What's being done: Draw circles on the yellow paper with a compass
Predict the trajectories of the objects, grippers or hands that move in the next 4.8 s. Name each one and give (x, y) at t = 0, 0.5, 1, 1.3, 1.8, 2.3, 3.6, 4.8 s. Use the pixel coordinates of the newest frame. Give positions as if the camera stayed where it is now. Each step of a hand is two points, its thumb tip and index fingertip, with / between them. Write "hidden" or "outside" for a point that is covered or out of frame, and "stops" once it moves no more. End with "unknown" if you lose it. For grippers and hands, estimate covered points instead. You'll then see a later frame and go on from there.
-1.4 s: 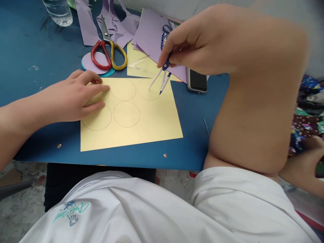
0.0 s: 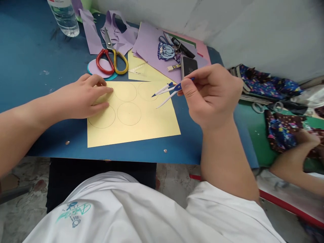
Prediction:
blue and white drawing compass: (172, 90) (165, 94) (170, 93) (170, 94) (169, 94) (167, 94) (166, 92) (160, 103)
right hand: (184, 83)/(179, 86) (176, 88)/(170, 88) (178, 83)/(178, 86) (178, 83)/(178, 89) (176, 85)/(175, 90) (174, 87)/(175, 92) (169, 86)/(172, 90) (165, 98)/(161, 101)

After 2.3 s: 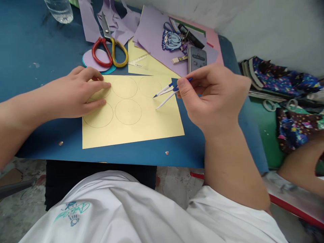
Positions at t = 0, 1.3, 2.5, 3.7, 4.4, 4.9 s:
blue and white drawing compass: (170, 90) (169, 88) (162, 100) (160, 98) (158, 100) (158, 100)
right hand: (179, 81)/(180, 87) (174, 80)/(177, 85) (168, 94)/(163, 98) (167, 93)/(162, 96) (165, 96)/(158, 98) (165, 97)/(156, 96)

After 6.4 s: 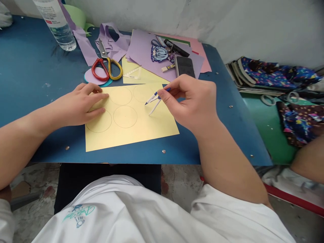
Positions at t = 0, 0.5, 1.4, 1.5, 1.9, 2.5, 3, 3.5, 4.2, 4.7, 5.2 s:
blue and white drawing compass: (156, 99) (159, 95) (151, 105) (151, 105) (150, 104) (156, 97) (159, 95) (160, 94) (159, 95) (151, 105) (153, 110)
right hand: (157, 92)/(162, 98) (160, 88)/(164, 93) (154, 101)/(150, 103) (154, 101)/(150, 104) (154, 99)/(150, 101) (157, 91)/(157, 96) (159, 86)/(165, 94) (159, 86)/(165, 92) (158, 86)/(165, 93) (152, 100)/(152, 105) (154, 97)/(151, 105)

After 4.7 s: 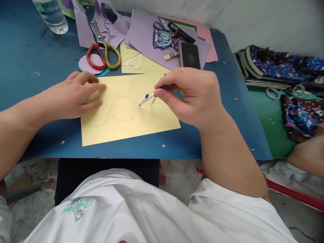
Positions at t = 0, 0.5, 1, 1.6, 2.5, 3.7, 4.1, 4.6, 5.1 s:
blue and white drawing compass: (151, 96) (153, 102) (154, 85) (165, 101) (149, 94) (160, 83) (161, 86) (161, 86) (157, 97)
right hand: (152, 90)/(153, 97) (155, 87)/(151, 96) (155, 71)/(164, 85) (170, 91)/(196, 105) (151, 71)/(162, 91) (159, 67)/(175, 85) (159, 74)/(173, 87) (159, 75)/(173, 89) (165, 84)/(166, 95)

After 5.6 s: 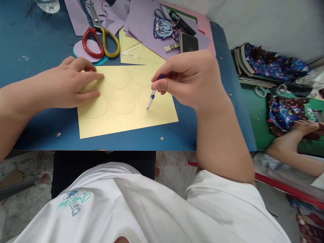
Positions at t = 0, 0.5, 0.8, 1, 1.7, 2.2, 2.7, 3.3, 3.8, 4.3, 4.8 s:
blue and white drawing compass: (153, 94) (157, 77) (163, 77) (152, 83) (165, 88) (161, 95) (157, 79) (167, 89) (166, 83) (156, 87) (157, 75)
right hand: (145, 89)/(154, 92) (146, 60)/(175, 75) (153, 56)/(185, 76) (146, 70)/(169, 83) (163, 74)/(158, 86) (155, 89)/(168, 91) (154, 63)/(180, 76) (167, 71)/(189, 77) (158, 59)/(183, 70) (156, 71)/(167, 81) (153, 58)/(175, 69)

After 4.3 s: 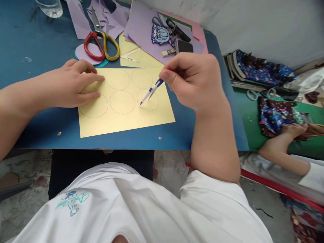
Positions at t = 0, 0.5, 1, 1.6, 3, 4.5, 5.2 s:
blue and white drawing compass: (154, 88) (155, 78) (165, 88) (158, 94) hidden (158, 69) (85, 50)
yellow paper with drawn circles: (125, 101) (125, 101) (125, 101) (125, 101) (119, 98) (121, 107) (121, 107)
left hand: (101, 90)/(103, 79) (101, 90)/(102, 79) (101, 90)/(102, 80) (102, 90)/(102, 79) (94, 97)/(92, 69) (86, 70)/(82, 63) (79, 47)/(76, 43)
right hand: (154, 73)/(165, 83) (151, 61)/(172, 72) (167, 76)/(202, 87) (155, 72)/(190, 91) unknown

